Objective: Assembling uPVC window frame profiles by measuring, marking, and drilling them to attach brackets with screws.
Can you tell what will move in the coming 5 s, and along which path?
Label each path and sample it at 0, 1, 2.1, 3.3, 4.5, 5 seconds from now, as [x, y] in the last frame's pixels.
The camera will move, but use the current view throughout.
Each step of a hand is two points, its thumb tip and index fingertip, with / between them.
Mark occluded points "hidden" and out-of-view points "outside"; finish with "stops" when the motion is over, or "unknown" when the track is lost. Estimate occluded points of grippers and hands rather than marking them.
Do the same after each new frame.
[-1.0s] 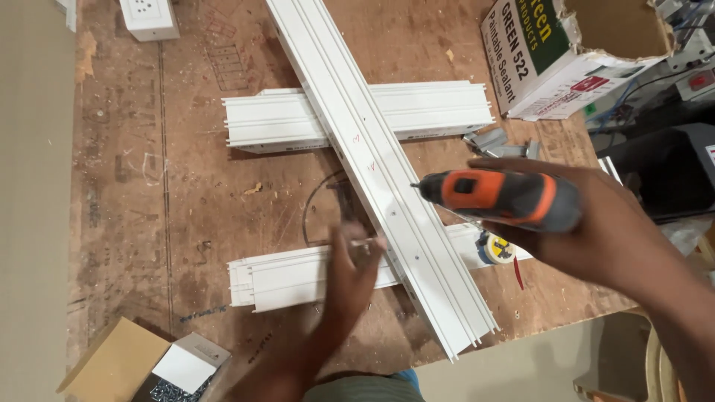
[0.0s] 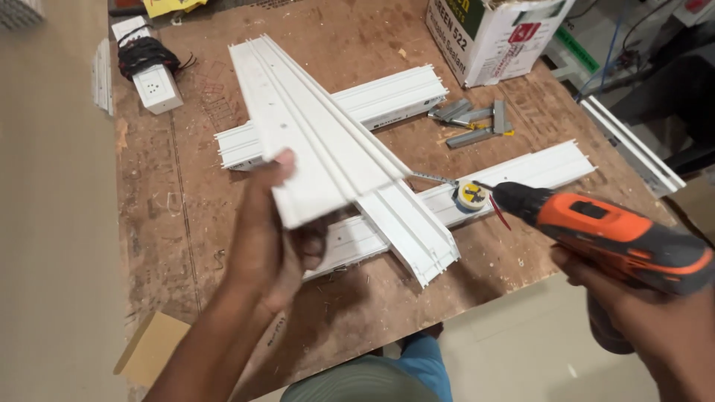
orange and black cordless drill: [609, 237] [595, 232] [520, 226] stops
long white uPVC profile with screws: [307, 128] [316, 116] [331, 142] [338, 144] hidden hidden
long white uPVC profile: [385, 207] [385, 207] hidden hidden [325, 150] [319, 147]
left hand: [299, 166]/[330, 188] [290, 133]/[332, 146] [403, 248]/[383, 246] [342, 161]/[317, 156] [320, 148]/[320, 159] [305, 140]/[314, 153]
right hand: [566, 257]/[579, 239] [552, 255]/[568, 214] [512, 251]/[536, 207] [439, 260]/[457, 236] [395, 297]/[409, 266] [405, 291]/[407, 254]

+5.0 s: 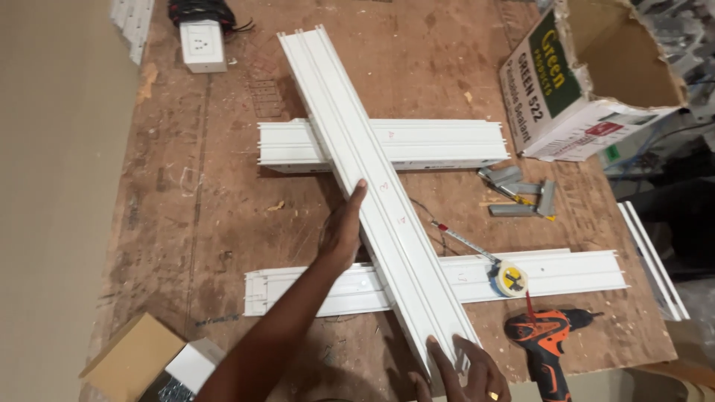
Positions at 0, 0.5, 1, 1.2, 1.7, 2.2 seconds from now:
left hand: [361, 185]/[358, 192] [393, 196]/[324, 175] [390, 196]/[340, 189] [390, 196]/[334, 187] [391, 195]/[346, 189] [388, 196]/[339, 184]
right hand: [418, 378]/[433, 339] [445, 340]/[453, 306] [508, 218]/[501, 203] [493, 215]/[488, 206] [494, 217]/[493, 211] [572, 345]/[575, 343]

